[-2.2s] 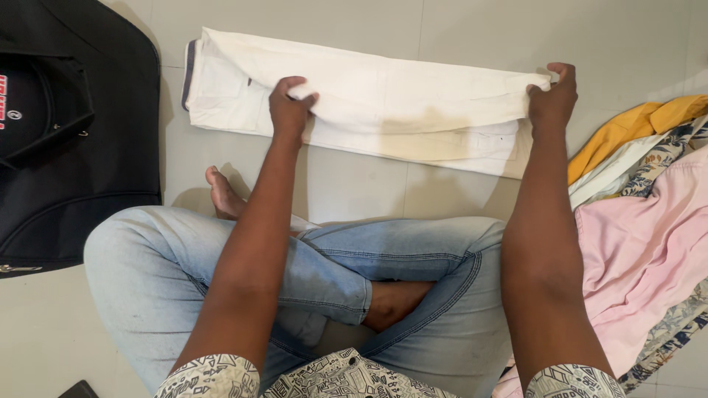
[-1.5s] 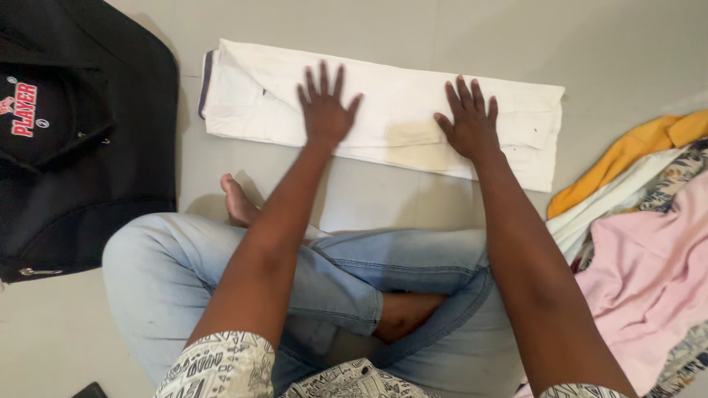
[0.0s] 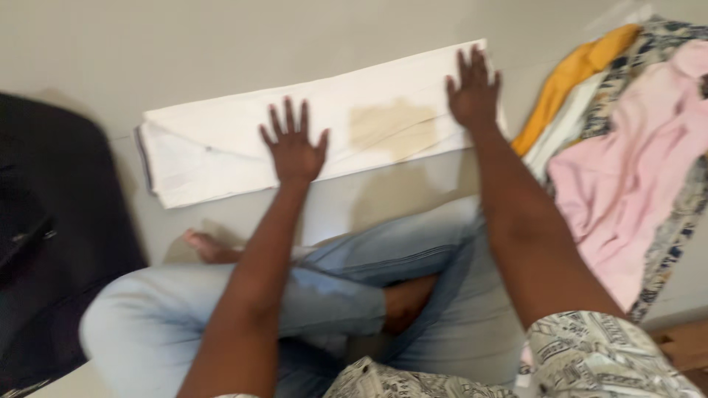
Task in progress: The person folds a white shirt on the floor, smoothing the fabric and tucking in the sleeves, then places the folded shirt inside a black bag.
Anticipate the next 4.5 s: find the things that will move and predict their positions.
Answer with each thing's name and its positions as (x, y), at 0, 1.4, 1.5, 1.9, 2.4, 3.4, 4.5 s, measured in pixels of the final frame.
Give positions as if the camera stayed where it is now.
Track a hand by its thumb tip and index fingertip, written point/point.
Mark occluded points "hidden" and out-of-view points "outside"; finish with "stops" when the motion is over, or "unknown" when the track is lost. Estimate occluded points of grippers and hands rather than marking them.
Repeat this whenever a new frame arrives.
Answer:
white collared shirt: (326, 127) (328, 132) (333, 131) (322, 134) (316, 134) (312, 116) (322, 140)
left hand: (327, 131)/(303, 101) (333, 136)/(310, 104) (328, 139)/(308, 107) (219, 104)/(180, 83) (331, 120)/(314, 91) (215, 126)/(190, 102) (350, 147)/(327, 111)
right hand: (448, 80)/(462, 51) (427, 113)/(438, 75) (424, 113)/(433, 74) (420, 109)/(426, 75) (421, 108)/(426, 77) (453, 111)/(461, 74) (487, 95)/(498, 107)

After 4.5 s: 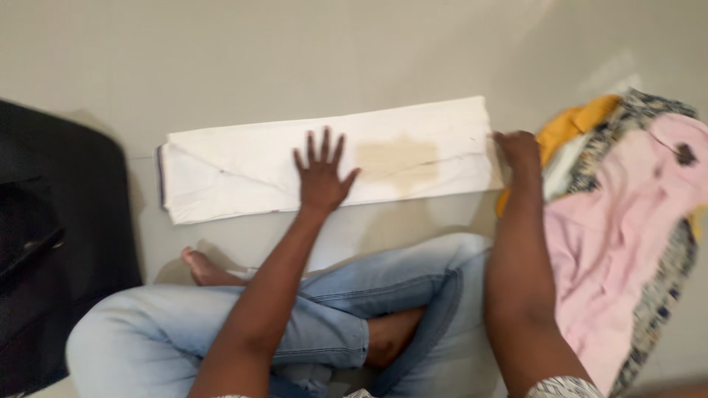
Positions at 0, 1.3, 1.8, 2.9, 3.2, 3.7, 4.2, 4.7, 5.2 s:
white collared shirt: (332, 161) (329, 156) (306, 156) (259, 160) (276, 159) (299, 167) (291, 163) stops
left hand: (358, 170)/(340, 135) (372, 171)/(360, 137) (362, 134)/(359, 118) (297, 137)/(302, 134) (315, 137)/(320, 133) (340, 138)/(340, 140) (325, 130)/(329, 133) (327, 135)/(321, 142) (326, 136)/(322, 146)
right hand: (491, 133)/(501, 144) (476, 119)/(488, 116) (435, 100)/(447, 83) (343, 140)/(352, 113) (360, 138)/(369, 112) (392, 137)/(412, 112) (387, 154)/(397, 155) (343, 152)/(344, 143) (340, 150)/(337, 146)

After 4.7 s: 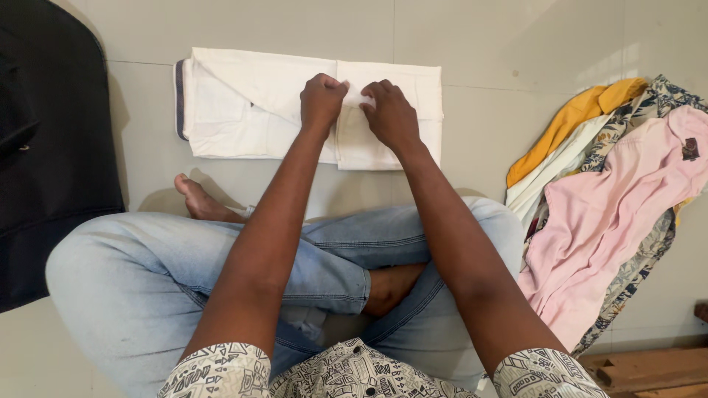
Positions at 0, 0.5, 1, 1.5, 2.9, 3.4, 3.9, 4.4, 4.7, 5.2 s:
white collared shirt: (308, 108) (304, 106) (307, 104) (305, 106) (312, 105) (311, 107) (311, 109) (309, 109) (306, 112) (330, 110)
left hand: (347, 84)/(338, 90) (346, 84)/(339, 96) (344, 86)/(338, 92) (341, 86)/(336, 90) (363, 125)/(337, 120) (352, 123)/(335, 126) (355, 118)/(335, 115) (355, 120)/(336, 114) (354, 109)/(340, 80) (368, 113)/(348, 81)
right hand: (364, 105)/(366, 95) (360, 103)/(358, 97) (353, 107)/(355, 96) (353, 107)/(357, 98) (413, 85)/(424, 63) (412, 93)/(427, 70) (388, 88)/(405, 61) (386, 86)/(397, 62) (429, 87)/(441, 86) (439, 105)/(440, 98)

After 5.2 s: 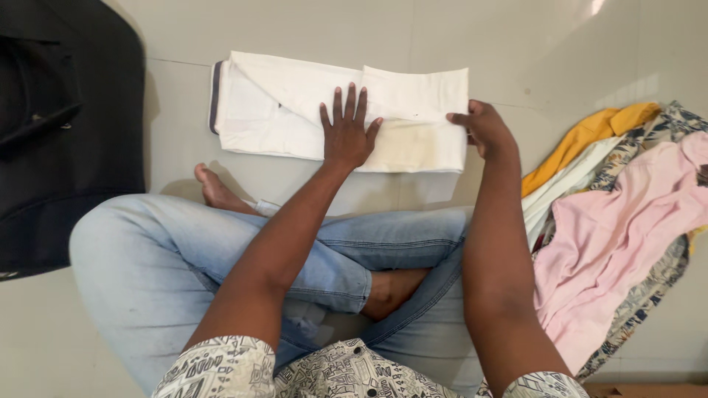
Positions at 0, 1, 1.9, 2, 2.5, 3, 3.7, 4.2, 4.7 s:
white collared shirt: (341, 116) (377, 105) (378, 112) (376, 105) (365, 118) (362, 129) (359, 124) (370, 144) (367, 135)
left hand: (378, 121)/(361, 90) (337, 89)/(361, 94) (333, 103)/(333, 87) (340, 102)/(333, 91) (297, 64)/(340, 65) (320, 76)/(307, 78) (323, 77)/(308, 80) (337, 164)/(323, 162) (338, 164)/(323, 163)
right hand: (448, 117)/(450, 110) (396, 96)/(412, 73) (411, 93)/(413, 92) (410, 85)/(409, 81) (349, 204)/(331, 163) (405, 139)/(418, 135) (397, 115)/(410, 116) (401, 170)/(414, 167) (398, 170)/(417, 167)

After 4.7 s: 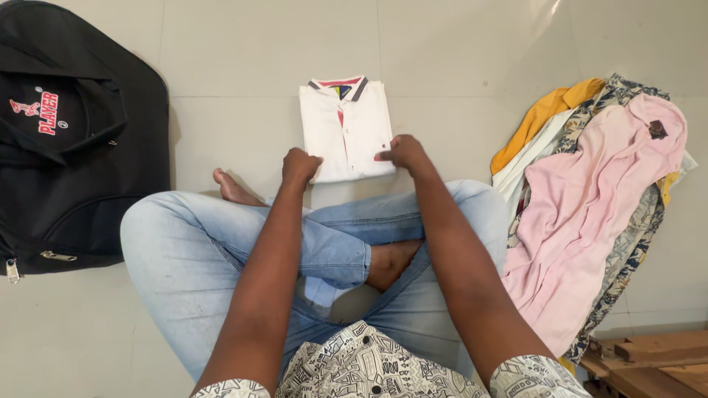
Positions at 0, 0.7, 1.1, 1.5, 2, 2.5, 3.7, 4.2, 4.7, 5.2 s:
white collared shirt: (346, 130) (346, 129) (348, 144) (348, 142) (343, 147) (345, 146) (341, 147) (340, 145) (338, 141) (328, 120)
left hand: (322, 159)/(309, 160) (316, 157)/(304, 159) (314, 156)/(293, 152) (312, 101)/(299, 96) (318, 101)/(314, 90) (302, 99)/(302, 83) (327, 119)/(328, 104) (325, 116)/(328, 108) (341, 143)/(314, 120) (331, 120)/(299, 96)
right hand: (379, 160)/(395, 156) (386, 143)/(391, 146) (393, 163)/(398, 155) (377, 99)/(389, 96) (353, 100)/(355, 90) (367, 96)/(372, 84) (342, 117)/(346, 111) (339, 117)/(338, 110) (347, 151)/(357, 122) (333, 122)/(349, 96)

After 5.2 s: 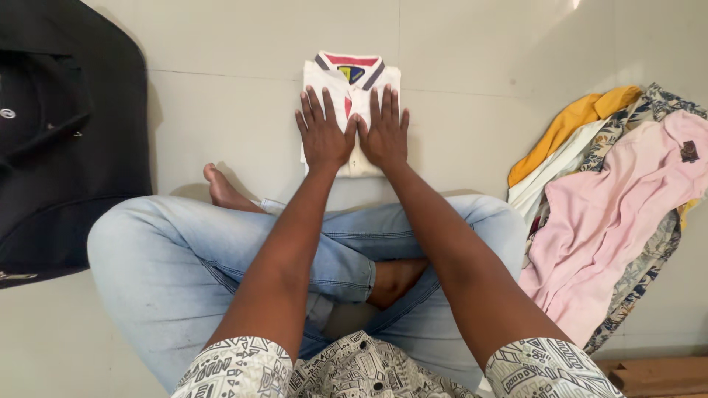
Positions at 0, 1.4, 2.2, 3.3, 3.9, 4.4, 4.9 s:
white collared shirt: (352, 116) (361, 136) (370, 132) (390, 114) (385, 123) (384, 125) (380, 131)
black bag with red logo: (72, 133) (72, 133) (72, 133) (72, 133) (0, 113) (116, 39) (161, 27)
left hand: (356, 116)/(322, 87) (317, 162)/(308, 158) (348, 159)/(327, 163) (409, 199)/(430, 173) outside (88, 64)/outside (155, 9)/outside
right hand: (357, 118)/(376, 90) (396, 173)/(411, 160) (405, 136)/(412, 134) (393, 126)/(401, 116) (392, 130)/(401, 123) (391, 131)/(400, 128) (387, 136)/(395, 130)

